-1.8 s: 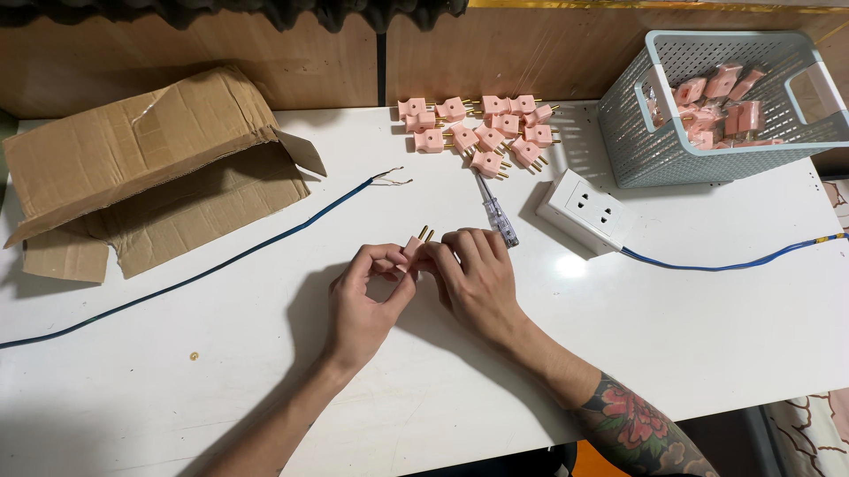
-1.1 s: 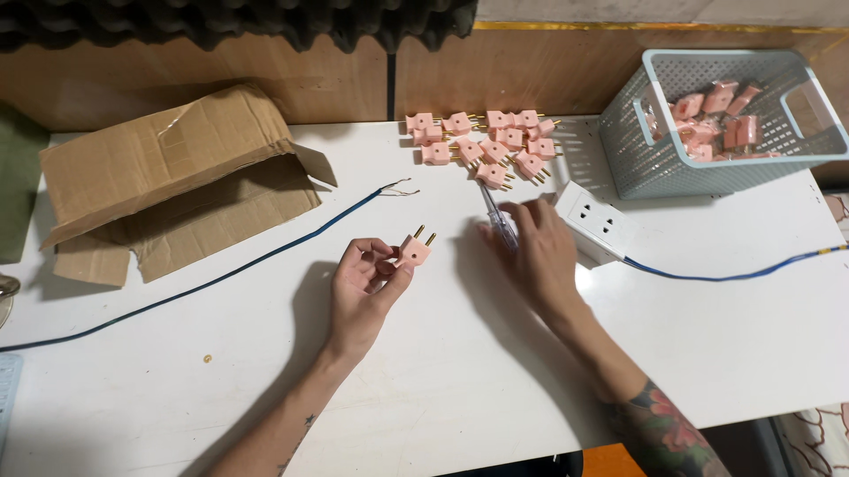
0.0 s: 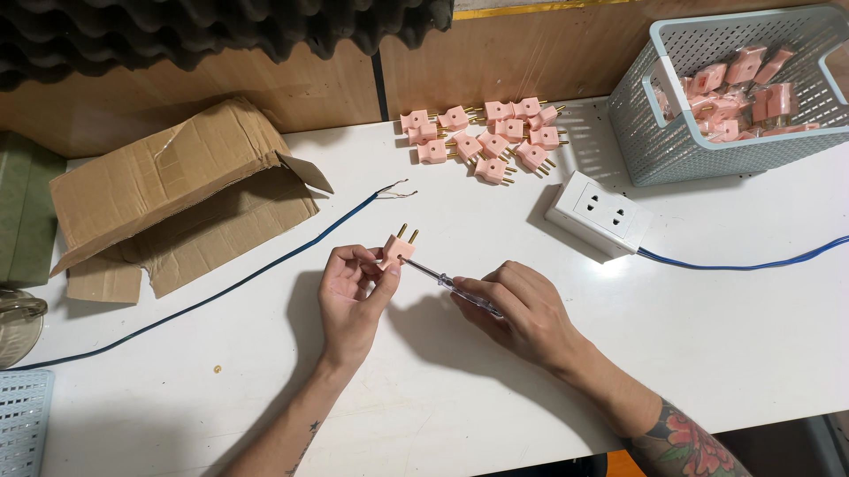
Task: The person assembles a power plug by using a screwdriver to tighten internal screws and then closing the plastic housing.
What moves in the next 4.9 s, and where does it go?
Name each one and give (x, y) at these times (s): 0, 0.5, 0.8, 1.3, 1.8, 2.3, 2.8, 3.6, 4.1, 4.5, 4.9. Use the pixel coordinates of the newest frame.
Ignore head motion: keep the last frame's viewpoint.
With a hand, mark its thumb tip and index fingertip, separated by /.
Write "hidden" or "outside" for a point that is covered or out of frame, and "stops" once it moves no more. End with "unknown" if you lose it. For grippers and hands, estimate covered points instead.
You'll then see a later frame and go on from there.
pink two-pin plug: (398, 250) (383, 254) (394, 266) (413, 306) (416, 316) (417, 319) (423, 319) (425, 327) (418, 313) (409, 307) (413, 303)
clear-handled tester screwdriver: (454, 286) (446, 283) (449, 290) (463, 299) hidden hidden hidden hidden (469, 302) (463, 302) (466, 256)
left hand: (397, 268)/(368, 264) (388, 275)/(363, 267) (382, 287)/(379, 279) (405, 320)/(404, 324) (408, 334)/(410, 336) (410, 334)/(412, 338) (422, 331)/(414, 340) (418, 345)/(422, 348) (412, 326)/(410, 333) (405, 300)/(406, 322) (405, 315)/(413, 325)
right hand: (464, 291)/(456, 282) (465, 295)/(453, 279) (459, 303)/(462, 286) (458, 306)/(464, 294) (460, 302)/(458, 295) (458, 305)/(445, 303) (458, 302)/(445, 308) (463, 312)/(445, 312) (456, 311)/(463, 304) (455, 313)/(453, 311) (465, 263)/(465, 244)

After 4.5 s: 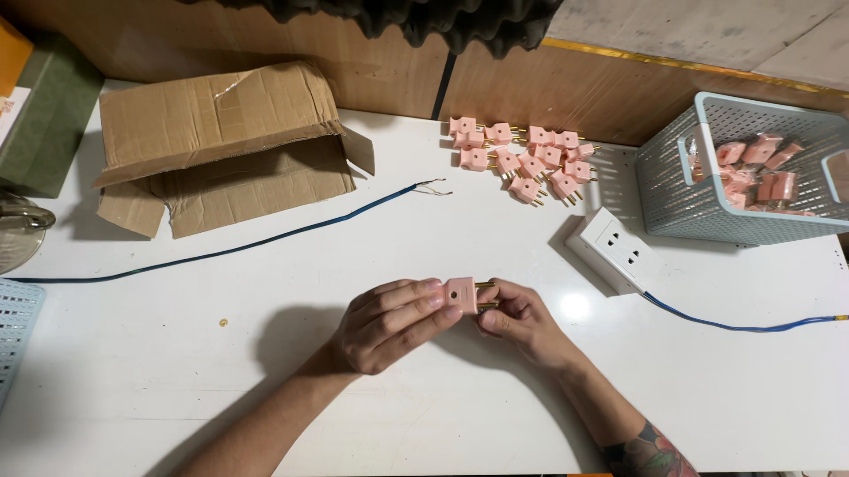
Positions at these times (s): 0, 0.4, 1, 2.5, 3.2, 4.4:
pink two-pin plug: (460, 295) (463, 292) (482, 245) hidden hidden hidden
clear-handled tester screwdriver: (487, 306) (493, 263) (499, 268) stops
left hand: (451, 289)/(461, 307) (451, 303)/(461, 313) (439, 255)/(413, 192) (409, 233)/(380, 195) (469, 354)/(491, 340) (472, 379)/(494, 357)
right hand: (479, 315)/(475, 312) (493, 270)/(495, 252) (480, 261)/(495, 221) (231, 220)/(234, 184) (508, 363)/(522, 370) (523, 373)/(531, 389)

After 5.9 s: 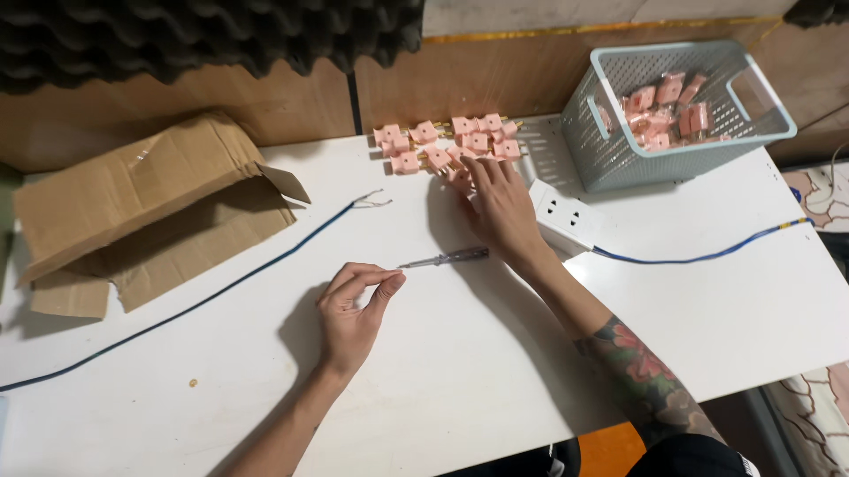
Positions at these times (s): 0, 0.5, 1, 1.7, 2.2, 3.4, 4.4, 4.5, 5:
clear-handled tester screwdriver: (448, 258) (448, 258) (460, 255) (481, 231) (476, 241) (454, 273) (452, 280) (451, 280) (436, 286)
pink two-pin plug: (460, 179) (438, 244) (411, 274) (415, 280) (411, 295) (423, 296) stops
left hand: (398, 277)/(398, 272) (396, 276)/(405, 254) (407, 286)/(405, 256) (420, 291)/(414, 274) (418, 288)/(407, 260) (429, 307)/(421, 284) (427, 308)/(418, 289) (428, 308)/(419, 290) (430, 308)/(427, 286)
right hand: (462, 192)/(462, 160) (438, 260)/(437, 233) (461, 267)/(456, 237) (484, 227)/(489, 213) (486, 233)/(485, 216) (454, 277)/(449, 245) (449, 286)/(451, 264) (448, 287)/(451, 265) (435, 292)/(431, 275)

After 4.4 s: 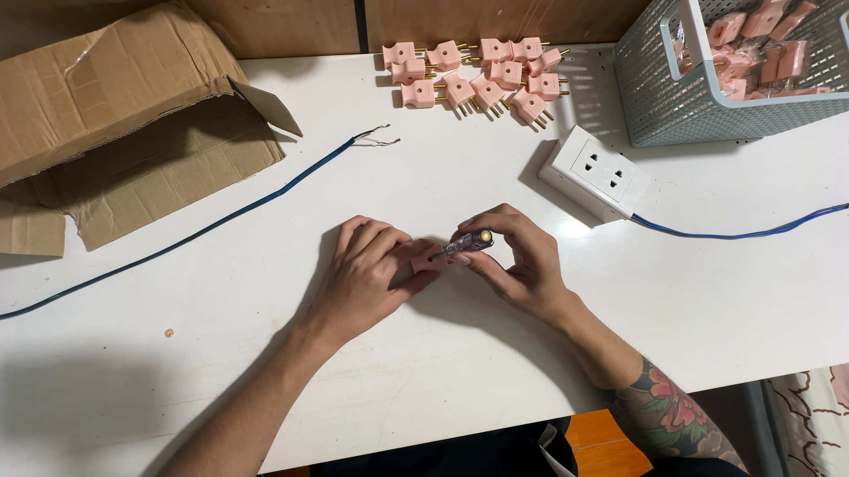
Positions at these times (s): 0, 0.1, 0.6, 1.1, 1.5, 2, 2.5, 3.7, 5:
clear-handled tester screwdriver: (463, 244) (462, 244) (444, 251) (440, 261) (452, 255) (452, 257) (451, 262) (490, 195) (470, 181)
pink two-pin plug: (426, 257) (425, 257) (426, 259) (429, 264) (434, 263) (435, 264) (432, 263) (412, 234) (422, 245)
left hand: (432, 272)/(423, 250) (432, 272)/(424, 252) (435, 273)/(434, 248) (437, 277)/(429, 269) (439, 276)/(434, 262) (438, 276)/(434, 262) (437, 276)/(432, 261) (416, 245)/(417, 218) (418, 258)/(425, 262)
right hand: (460, 253)/(466, 228) (459, 254)/(465, 229) (443, 260)/(441, 242) (444, 248)/(418, 254) (464, 252)/(439, 239) (468, 254)/(450, 236) (454, 268)/(452, 244) (517, 190)/(532, 170) (491, 190)/(485, 173)

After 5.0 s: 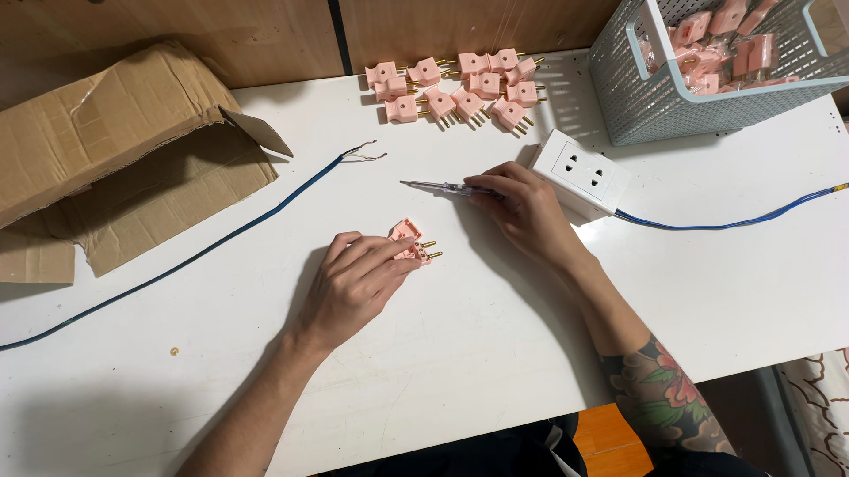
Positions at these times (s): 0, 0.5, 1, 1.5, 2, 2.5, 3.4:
clear-handled tester screwdriver: (455, 188) (459, 246) (452, 235) (444, 205) (458, 183) (466, 224) (440, 261)
pink two-pin plug: (411, 252) (368, 217) (379, 227) (373, 230) (409, 263) (409, 269) (411, 273)
pink plug cover half: (403, 231) (402, 236) (378, 215) (362, 217) (385, 227) stops
small metal screw: hidden (414, 257) (406, 250) (391, 211) (406, 224) stops
small metal nut: (421, 262) (421, 262) (410, 245) (406, 200) (397, 211) stops
left hand: (408, 264)/(415, 268) (375, 233)/(364, 232) (390, 243)/(374, 239) (376, 242)/(366, 234) (415, 291)/(405, 276) (428, 276)/(403, 263) (424, 275)/(413, 262)
right hand: (476, 195)/(469, 179) (478, 237)/(471, 233) (471, 233)/(463, 222) (467, 210)/(462, 198) (487, 194)/(477, 177) (478, 223)/(470, 197) (444, 272)/(438, 242)

